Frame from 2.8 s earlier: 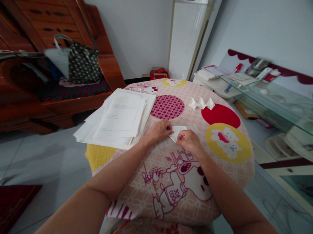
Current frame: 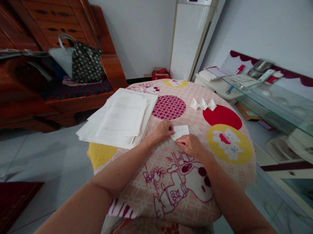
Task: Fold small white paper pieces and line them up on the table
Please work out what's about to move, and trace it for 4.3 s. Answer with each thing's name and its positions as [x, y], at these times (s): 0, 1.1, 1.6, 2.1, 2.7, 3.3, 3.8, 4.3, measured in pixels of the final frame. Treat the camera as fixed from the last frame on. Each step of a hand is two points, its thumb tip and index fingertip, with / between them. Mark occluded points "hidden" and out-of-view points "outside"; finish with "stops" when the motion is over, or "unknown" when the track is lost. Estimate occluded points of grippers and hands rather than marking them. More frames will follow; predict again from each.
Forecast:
left hand: [172, 132]/[171, 133] [168, 134]/[174, 127] [167, 130]/[176, 129] [169, 135]/[176, 136] [172, 137]/[175, 137] [172, 139]/[175, 136] [173, 135]/[176, 138] [171, 139]/[177, 142]

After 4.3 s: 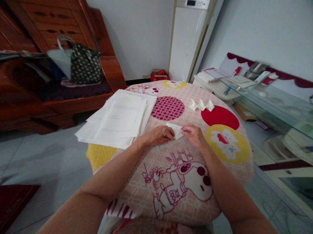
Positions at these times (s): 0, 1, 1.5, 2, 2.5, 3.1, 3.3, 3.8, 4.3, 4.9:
left hand: [170, 140]/[176, 143] [170, 137]/[177, 137] [171, 136]/[178, 138] [173, 137]/[177, 139] [174, 137]/[176, 139] stops
right hand: [183, 132]/[181, 134] [180, 131]/[180, 132] [179, 134]/[178, 129] [176, 137]/[176, 127] [176, 138]/[175, 127] [182, 135]/[180, 126] [185, 134]/[183, 126] [180, 129]/[178, 125] stops

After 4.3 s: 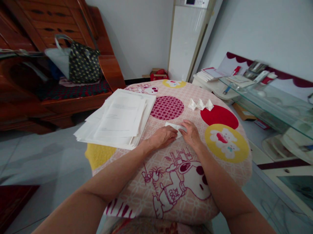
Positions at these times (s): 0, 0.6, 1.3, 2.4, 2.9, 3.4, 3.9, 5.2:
left hand: [176, 138]/[176, 140] [175, 138]/[175, 140] [175, 138]/[175, 140] [174, 138]/[175, 139] [171, 133]/[175, 129] [170, 133]/[170, 136] [168, 132]/[167, 135] [172, 134]/[173, 132]
right hand: [180, 129]/[178, 125] [180, 130]/[178, 127] [180, 129]/[178, 128] [182, 130]/[179, 134] [181, 132]/[178, 136] [181, 133]/[180, 139] [182, 135]/[180, 140] [178, 129]/[178, 129]

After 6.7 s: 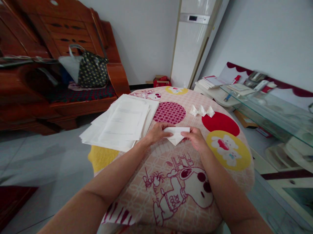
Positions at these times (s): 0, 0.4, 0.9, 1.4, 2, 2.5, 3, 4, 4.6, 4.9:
left hand: [172, 135]/[174, 129] [170, 135]/[169, 137] [163, 130]/[162, 132] [171, 133]/[172, 129] [169, 137]/[175, 140] [172, 138]/[172, 139] [171, 133]/[170, 135] [170, 134]/[169, 134] [174, 138]/[180, 139] [174, 139]/[181, 139]
right hand: [180, 134]/[179, 130] [176, 136]/[177, 137] [185, 133]/[185, 134] [183, 133]/[184, 135] [186, 140]/[181, 139] [184, 140]/[183, 142] [184, 135]/[183, 137] [184, 136]/[183, 138] [187, 136]/[187, 136] [183, 135]/[181, 136]

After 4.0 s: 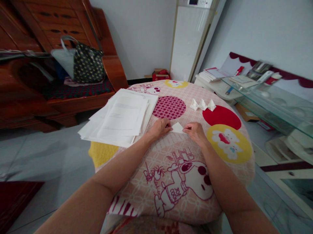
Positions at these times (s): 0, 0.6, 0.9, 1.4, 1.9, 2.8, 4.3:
small folded white paper: [178, 128] [181, 128] [180, 127] [180, 128] [179, 127] [177, 128] [181, 144]
left hand: [170, 129]/[169, 129] [174, 133]/[180, 134] [174, 133]/[181, 134] [173, 133]/[180, 134] [174, 132]/[179, 133] [166, 131]/[175, 127] [177, 142]/[174, 134]
right hand: [184, 130]/[183, 132] [188, 131]/[187, 131] [184, 129]/[181, 130] [185, 133]/[183, 133] [183, 130]/[183, 131] [182, 132]/[182, 132] [182, 143]/[181, 139]

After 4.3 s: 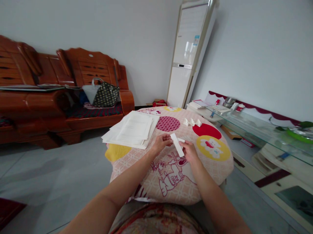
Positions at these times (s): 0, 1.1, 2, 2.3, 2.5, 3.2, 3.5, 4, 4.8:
small folded white paper: [178, 145] [178, 144] [177, 144] [177, 144] [177, 144] [174, 136] [172, 138] [175, 143] [176, 144]

